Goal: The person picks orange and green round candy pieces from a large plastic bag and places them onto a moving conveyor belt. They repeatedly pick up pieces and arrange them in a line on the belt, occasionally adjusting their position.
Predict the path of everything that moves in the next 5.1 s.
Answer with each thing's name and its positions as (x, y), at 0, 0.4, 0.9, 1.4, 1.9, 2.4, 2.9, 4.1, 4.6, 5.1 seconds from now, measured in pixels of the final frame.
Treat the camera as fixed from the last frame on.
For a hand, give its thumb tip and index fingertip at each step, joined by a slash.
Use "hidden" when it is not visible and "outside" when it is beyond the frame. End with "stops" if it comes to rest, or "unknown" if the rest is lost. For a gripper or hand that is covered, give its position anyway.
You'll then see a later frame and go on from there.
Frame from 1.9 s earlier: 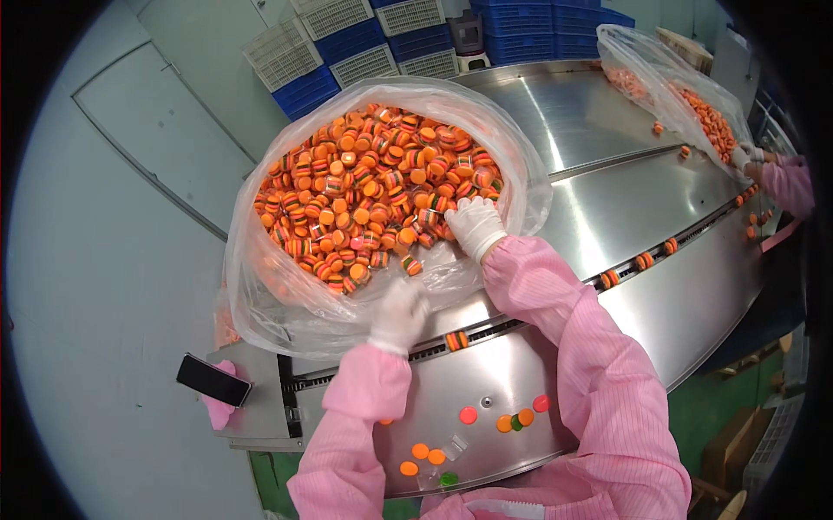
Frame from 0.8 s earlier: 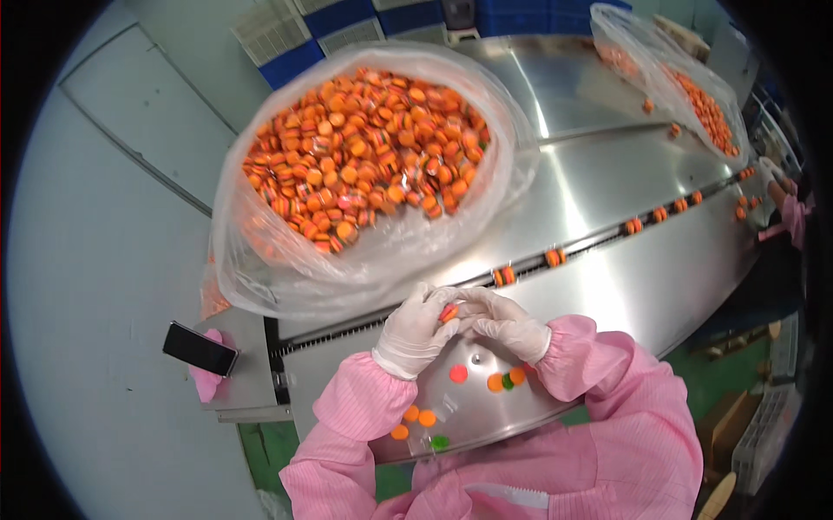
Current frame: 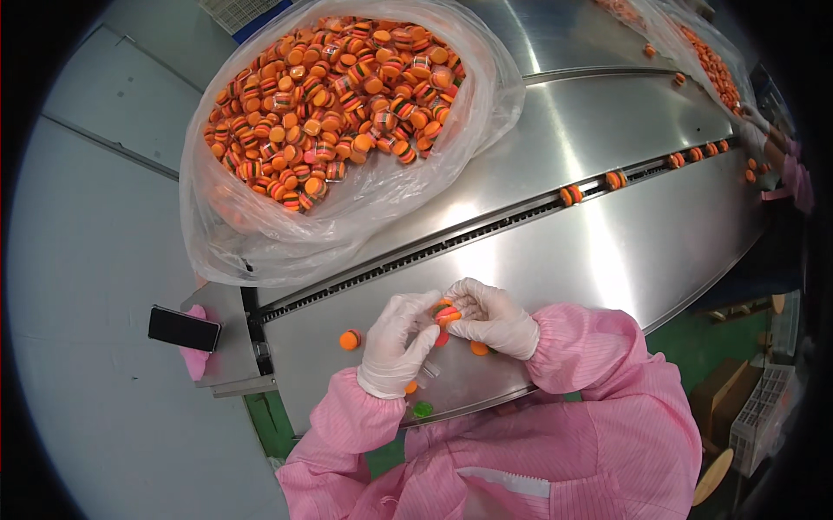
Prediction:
striped burger candy: (448, 315) (443, 316) (439, 248) (493, 220) (542, 204) (589, 189) (589, 189) hidden hidden hidden
striped burger candy: hidden hidden (311, 185) (341, 211) (409, 260) (425, 255) hidden hidden hidden hidden
striped burger candy: hidden hidden hidden hidden (395, 146) (366, 278) (419, 254) (419, 254) hidden hidden
striped burger candy: hidden hidden hidden hidden hidden (245, 193) (274, 213) (709, 115) stops
striped burger candy: hidden hidden hidden hidden hidden hidden (296, 123) (695, 92) stops
striped burger candy: hidden hidden hidden hidden hidden hidden hidden (226, 275) (699, 56) (699, 56)
striped burger candy: hidden hidden hidden hidden hidden hidden hidden (294, 195) (671, 83) (671, 83)
left hand: (432, 330)/(432, 296) (446, 329)/(441, 293) (328, 212)/(334, 196) (348, 213)/(349, 203) (410, 257)/(402, 250) (315, 213)/(300, 200) (335, 220)/(327, 210) (359, 280)/(350, 268) (321, 199)/(324, 182) (348, 159)/(329, 150)
right hand: (452, 325)/(443, 300) (458, 321)/(451, 306) (455, 260)/(446, 245) (489, 236)/(478, 218) (406, 165)/(399, 158) (368, 276)/(371, 266) (372, 153)/(371, 140) (380, 213)/(382, 201) (412, 178)/(406, 164) (413, 166)/(409, 156)

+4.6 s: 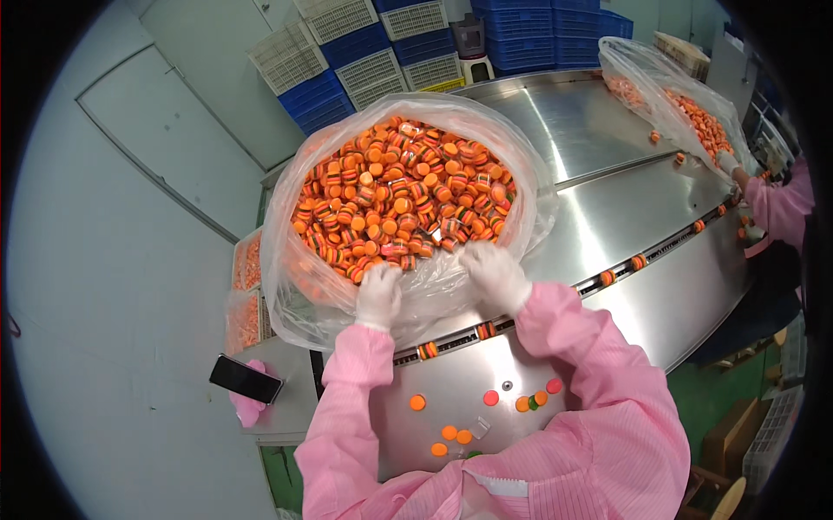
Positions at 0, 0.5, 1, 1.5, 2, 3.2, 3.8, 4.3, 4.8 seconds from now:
striped burger candy: hidden (462, 247) (566, 297) (566, 297) (566, 297) hidden hidden hidden hidden
striped burger candy: hidden (404, 246) (442, 336) (466, 336) (466, 336) (466, 336) hidden hidden hidden
striped burger candy: hidden hidden (452, 260) (504, 331) (528, 371) (568, 297) stops
striped burger candy: hidden hidden hidden (424, 257) (673, 241) (673, 241) (673, 241) hidden hidden
striped burger candy: hidden hidden hidden hidden (416, 273) (606, 281) (606, 281) (606, 281) hidden
striped burger candy: hidden hidden hidden hidden hidden (477, 339) (483, 327) (657, 255) (657, 255)
striped burger candy: hidden hidden hidden hidden hidden (450, 244) (536, 308) (519, 311) (567, 297)
left hand: (395, 285)/(399, 271) (413, 251)/(397, 241) (442, 349)/(442, 341) (404, 268)/(411, 256) (420, 279)/(421, 266) (457, 347)/(458, 337) (458, 347)/(466, 323) (395, 298)/(388, 281) (418, 287)/(405, 270)
right hand: (473, 275)/(469, 263) (467, 261)/(464, 252) (453, 263)/(453, 255) (505, 289)/(496, 280) (529, 386)/(522, 365) (460, 259)/(456, 249) (539, 303)/(545, 294) (516, 319)/(513, 313) (469, 261)/(468, 254)

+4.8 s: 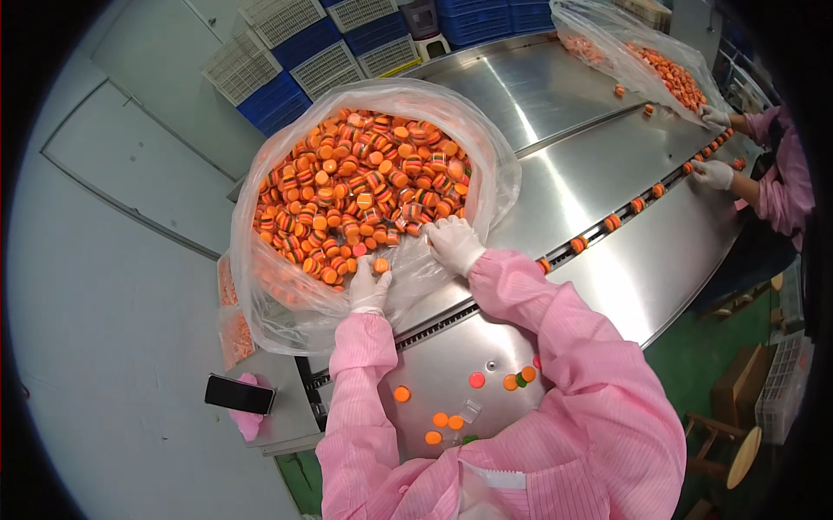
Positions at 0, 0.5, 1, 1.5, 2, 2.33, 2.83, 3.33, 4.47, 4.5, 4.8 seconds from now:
striped burger candy: (431, 238) (466, 297) (614, 224) (614, 224) (614, 224) (614, 224) hidden hidden hidden hidden hidden
striped burger candy: (380, 265) (411, 249) (410, 250) (435, 326) (483, 300) (515, 282) (515, 282) (515, 282) hidden hidden hidden
striped burger candy: hidden hidden (433, 280) (534, 275) (534, 275) (534, 275) (534, 275) (534, 275) hidden hidden hidden
striped burger candy: hidden hidden hidden (435, 208) (442, 304) (460, 313) hidden hidden hidden hidden hidden
striped burger candy: hidden hidden hidden hidden (366, 252) (385, 278) (459, 312) (459, 312) hidden hidden hidden
striped burger candy: hidden hidden hidden hidden hidden hidden hidden (384, 265) (430, 327) (431, 326) (441, 322)
striped burger candy: hidden hidden hidden hidden hidden hidden hidden (437, 239) (474, 304) (473, 305) hidden
left hand: (389, 277)/(374, 262) (407, 271)/(400, 254) (415, 258)/(408, 248) (431, 339)/(432, 330) (378, 263)/(373, 258) (391, 282)/(388, 272) (416, 308)/(416, 299) (382, 284)/(376, 272) (417, 329)/(415, 322) (419, 329)/(416, 321) (401, 262)/(400, 250)
right hand: (435, 244)/(433, 237) (467, 294)/(465, 287) (446, 285)/(444, 277) (439, 221)/(434, 214) (441, 303)/(433, 299) (447, 274)/(450, 263) (436, 224)/(435, 219) (437, 253)/(434, 247) (478, 300)/(475, 293) (480, 297)/(479, 291) (410, 264)/(405, 250)

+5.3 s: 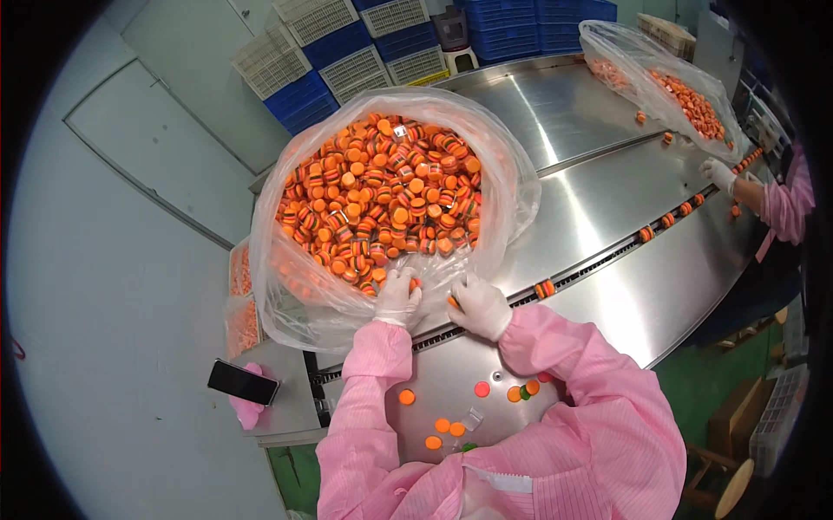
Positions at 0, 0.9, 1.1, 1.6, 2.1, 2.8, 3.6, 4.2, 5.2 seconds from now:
striped burger candy: (414, 283) (533, 293) (533, 293) (533, 293) (533, 293) hidden hidden hidden hidden
striped burger candy: (453, 302) (573, 272) (573, 272) (573, 272) (573, 272) hidden hidden hidden hidden
striped burger candy: hidden (429, 313) (447, 332) (445, 333) (445, 333) (445, 333) hidden hidden hidden
striped burger candy: hidden (391, 278) (398, 272) (444, 292) (491, 313) (491, 313) hidden hidden hidden
striped burger candy: hidden hidden hidden (419, 245) (443, 336) hidden hidden hidden hidden
striped burger candy: hidden hidden hidden hidden (405, 283) (453, 329) (453, 329) hidden hidden
striped burger candy: hidden hidden hidden hidden hidden (402, 265) (432, 342) hidden hidden
striped burger candy: hidden hidden hidden hidden hidden (426, 248) (441, 301) (481, 320) (565, 278)
striped burger candy: hidden hidden hidden hidden hidden hidden hidden (367, 269) (428, 340)
left hand: (417, 288)/(414, 276) (399, 285)/(390, 277) (410, 285)/(405, 280) (422, 334)/(424, 324) (402, 290)/(407, 276) (409, 275)/(400, 268) (431, 346)/(432, 339) (390, 289)/(371, 278) (377, 289)/(376, 276)
right hand: (452, 302)/(457, 290) (434, 316)/(435, 309) (455, 338)/(451, 333) (425, 262)/(418, 250) (440, 328)/(447, 315) (423, 264)/(426, 261) (439, 304)/(441, 292) (478, 318)/(487, 309) (423, 289)/(418, 279)

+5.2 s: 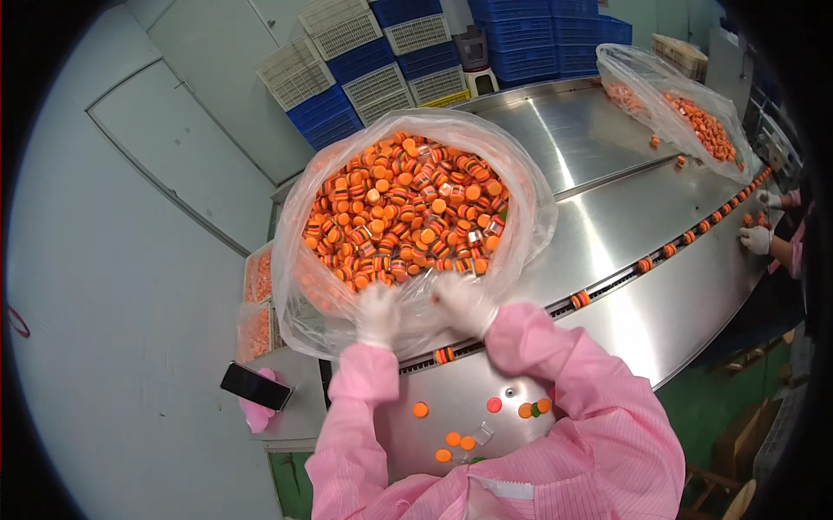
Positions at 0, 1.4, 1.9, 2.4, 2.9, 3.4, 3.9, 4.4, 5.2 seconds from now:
striped burger candy: hidden (455, 260) (464, 345) (510, 330) (510, 330) (510, 330) hidden hidden hidden
striped burger candy: hidden hidden (365, 284) (437, 358) (456, 352) (456, 352) (456, 352) hidden hidden
striped burger candy: hidden hidden hidden hidden (443, 265) (474, 344) (499, 337) (499, 337) hidden
striped burger candy: hidden hidden hidden hidden (379, 275) (422, 317) (453, 349) (456, 351) (602, 287)
striped burger candy: hidden hidden hidden hidden hidden hidden (445, 244) (486, 276) (560, 310)
left hand: (396, 303)/(396, 291) (376, 294)/(371, 282) (377, 296)/(369, 287) (434, 366)/(437, 361) (386, 295)/(384, 278) (419, 322)/(414, 319) (456, 362)/(455, 352) (459, 362)/(460, 355) (418, 315)/(417, 300)
right hand: (441, 305)/(437, 295) (462, 267)/(462, 263) (477, 362)/(471, 352) (541, 294)/(541, 271) (444, 277)/(442, 272) (474, 347)/(473, 342) (447, 262)/(441, 252) (491, 282)/(482, 263) (563, 302)/(558, 294)

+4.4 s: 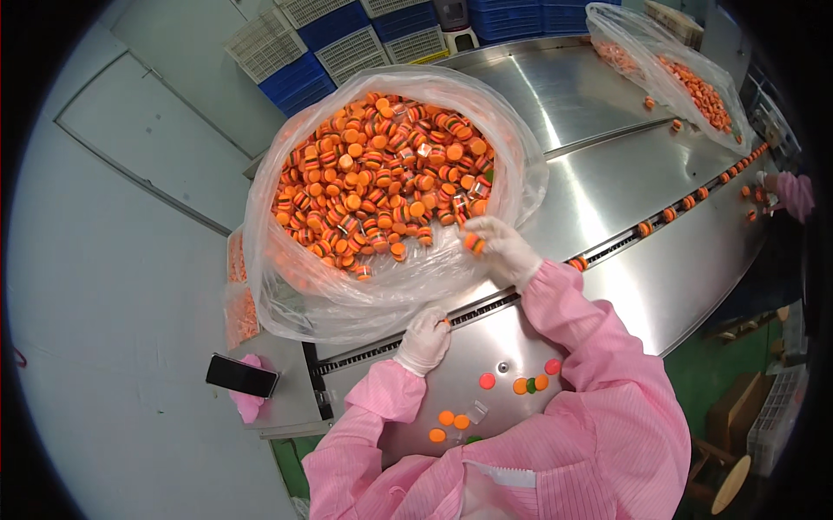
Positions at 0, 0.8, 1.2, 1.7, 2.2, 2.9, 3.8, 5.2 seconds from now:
striped burger candy: (445, 322) (598, 254) hidden hidden hidden hidden hidden hidden
striped burger candy: (474, 242) (554, 277) hidden hidden hidden hidden hidden hidden
striped burger candy: hidden (398, 281) (443, 321) (489, 304) hidden hidden hidden hidden
striped burger candy: hidden hidden (449, 215) (549, 279) (584, 263) (584, 263) hidden hidden
striped burger candy: hidden hidden hidden hidden (430, 238) (455, 319) (539, 282) hidden
striped burger candy: hidden hidden hidden hidden (450, 211) (512, 295) (579, 265) hidden
left hand: (449, 334)/(449, 326) (402, 285)/(401, 270) (435, 319)/(427, 312) (435, 237)/(434, 230) (433, 254)/(432, 251) (442, 306)/(441, 296) (442, 328)/(444, 324) (431, 338)/(432, 328)
right hand: (479, 249)/(468, 228) (557, 268)/(551, 260) (456, 234)/(446, 227) (549, 271)/(555, 267) (454, 215)/(451, 209) (514, 293)/(515, 280) (497, 312)/(495, 298) (483, 275)/(485, 269)

